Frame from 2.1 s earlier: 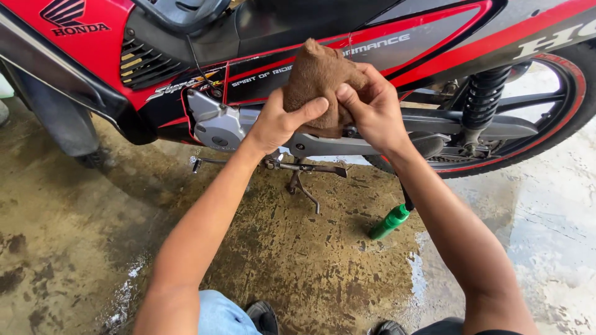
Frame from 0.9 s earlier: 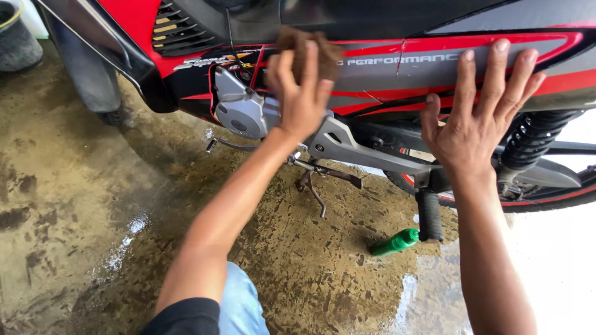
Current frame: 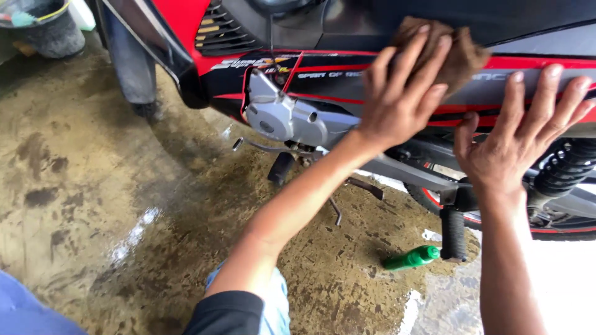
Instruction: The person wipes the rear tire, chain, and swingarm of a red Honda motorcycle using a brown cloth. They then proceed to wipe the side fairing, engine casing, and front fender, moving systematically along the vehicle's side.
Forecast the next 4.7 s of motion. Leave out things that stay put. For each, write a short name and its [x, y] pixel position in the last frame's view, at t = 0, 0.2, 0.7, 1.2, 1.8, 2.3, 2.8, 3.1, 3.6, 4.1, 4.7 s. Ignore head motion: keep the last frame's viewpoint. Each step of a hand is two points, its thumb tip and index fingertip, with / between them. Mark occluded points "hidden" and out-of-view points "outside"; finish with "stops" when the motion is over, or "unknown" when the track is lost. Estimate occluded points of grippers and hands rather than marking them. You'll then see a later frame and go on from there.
brown cloth: [440, 56] [336, 39] [424, 56] [353, 77] [318, 76] [347, 84] [408, 108] [330, 83] [429, 71] [315, 43] [326, 32]
left hand: [448, 82]/[446, 44] [337, 55]/[326, 21] [431, 85]/[429, 48] [370, 91]/[368, 63] [332, 95]/[324, 70] [360, 107]/[369, 95] [404, 115]/[439, 125] [342, 92]/[345, 93] [442, 108]/[452, 77] [326, 53]/[311, 24] [333, 45]/[322, 13]
right hand: [477, 107]/[512, 74] [481, 104]/[514, 72] [480, 109]/[512, 77] [479, 109]/[509, 76] [480, 104]/[520, 76] [497, 115]/[519, 90] [490, 119]/[508, 106] [487, 124]/[499, 102] [492, 123]/[510, 106] [488, 123]/[505, 104] [488, 130]/[498, 104]

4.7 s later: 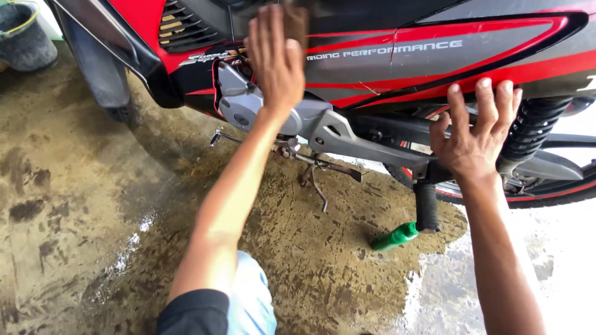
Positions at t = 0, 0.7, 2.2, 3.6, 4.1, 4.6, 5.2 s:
brown cloth: [284, 30] [300, 34] [317, 14] [271, 43] [350, 50] [378, 43] [272, 45]
left hand: [293, 42]/[277, 12] [313, 51]/[301, 25] [330, 37]/[304, 8] [278, 58]/[266, 34] [361, 75]/[350, 44] [391, 70]/[382, 34] [288, 58]/[269, 35]
right hand: [448, 112]/[450, 86] [446, 109]/[452, 86] [451, 81]/[473, 41] [467, 86]/[516, 47] [475, 85]/[527, 48] [477, 89]/[527, 46] [465, 85]/[519, 42]

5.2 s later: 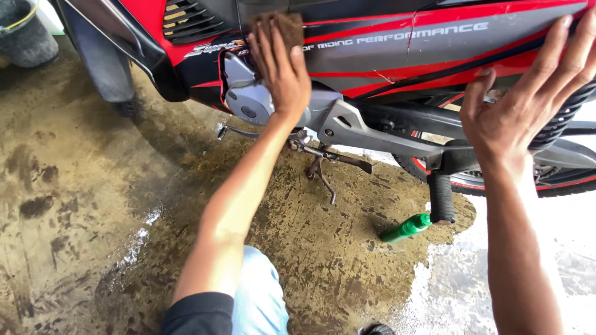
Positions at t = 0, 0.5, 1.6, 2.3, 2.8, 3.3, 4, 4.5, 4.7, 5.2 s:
brown cloth: [279, 35] [455, 55] [437, 28] [482, 30] outside outside [542, 90] [592, 87] [450, 107] [475, 92]
left hand: [296, 49]/[276, 25] [454, 92]/[476, 44] [338, 49]/[329, 9] [375, 52]/[352, 2] [392, 52]/[372, 4] [382, 61]/[377, 13] [365, 75]/[364, 34] [343, 101]/[342, 64] [336, 103]/[335, 69] [330, 105]/[329, 72]
right hand: [489, 74]/[556, 26] [493, 84]/[533, 28] [378, 48]/[379, 23] [425, 50]/[429, 27] [572, 45]/[595, 26] outside [496, 84]/[555, 87] outside [459, 97]/[482, 102] [479, 90]/[506, 85]

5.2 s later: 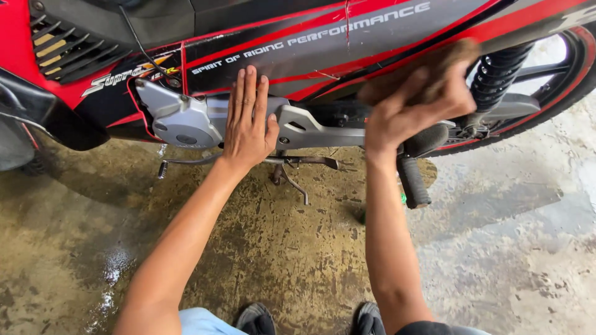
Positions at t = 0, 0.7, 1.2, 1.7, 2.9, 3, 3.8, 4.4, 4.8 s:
brown cloth: [424, 73] [358, 124] [347, 135] [311, 137] [278, 131] [283, 131] [363, 150] [345, 148] [335, 156]
left hand: [275, 110]/[264, 78] [275, 142]/[270, 109] [273, 163]/[271, 128] [281, 162]/[269, 120] [279, 158]/[262, 109] [278, 161]/[263, 109] [270, 149]/[279, 108] [276, 149]/[276, 111] [276, 162]/[274, 113]
right hand: [426, 69]/[453, 61] [355, 136]/[340, 132] [343, 150]/[329, 147] [306, 147]/[288, 136] [276, 139]/[269, 124] [278, 141]/[269, 128] [359, 154]/[366, 135] [343, 146]/[358, 144] [346, 154]/[355, 153]

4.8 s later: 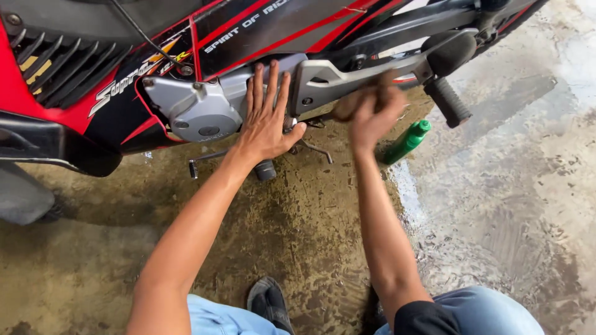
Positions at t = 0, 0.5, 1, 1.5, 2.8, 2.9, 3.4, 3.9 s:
brown cloth: [361, 98] [356, 105] [344, 112] [318, 121] [392, 66] [359, 84] [312, 75] [315, 81]
right hand: [371, 92]/[382, 87] [367, 101]/[370, 97] [353, 102]/[356, 102] [325, 114]/[319, 117] [378, 80]/[389, 58] [353, 88]/[356, 69] [306, 87]/[293, 65] [312, 94]/[295, 76]

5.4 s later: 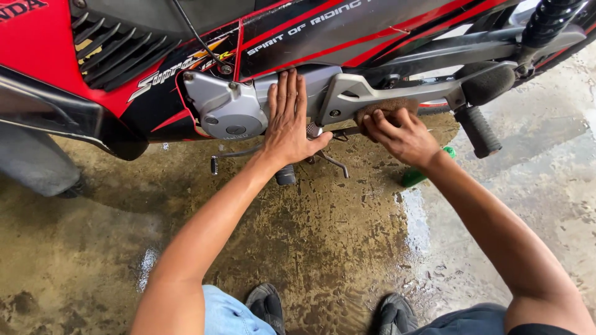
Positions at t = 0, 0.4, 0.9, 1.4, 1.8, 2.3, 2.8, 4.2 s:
brown cloth: [386, 115] [355, 102] [339, 98] [346, 101] [332, 104] [293, 98] [267, 101] [288, 88]
left hand: [327, 132]/[301, 77] [321, 134]/[300, 76] [317, 134]/[298, 77] [320, 134]/[297, 78] [352, 145]/[322, 77] [273, 100]/[264, 82] [246, 103]/[236, 85] [259, 107]/[262, 84]
right hand: [385, 130]/[363, 118] [355, 116]/[333, 107] [335, 108]/[318, 97] [342, 115]/[326, 101] [332, 82]/[340, 86] [326, 89]/[333, 66] [253, 139]/[260, 84] [278, 113]/[281, 70]

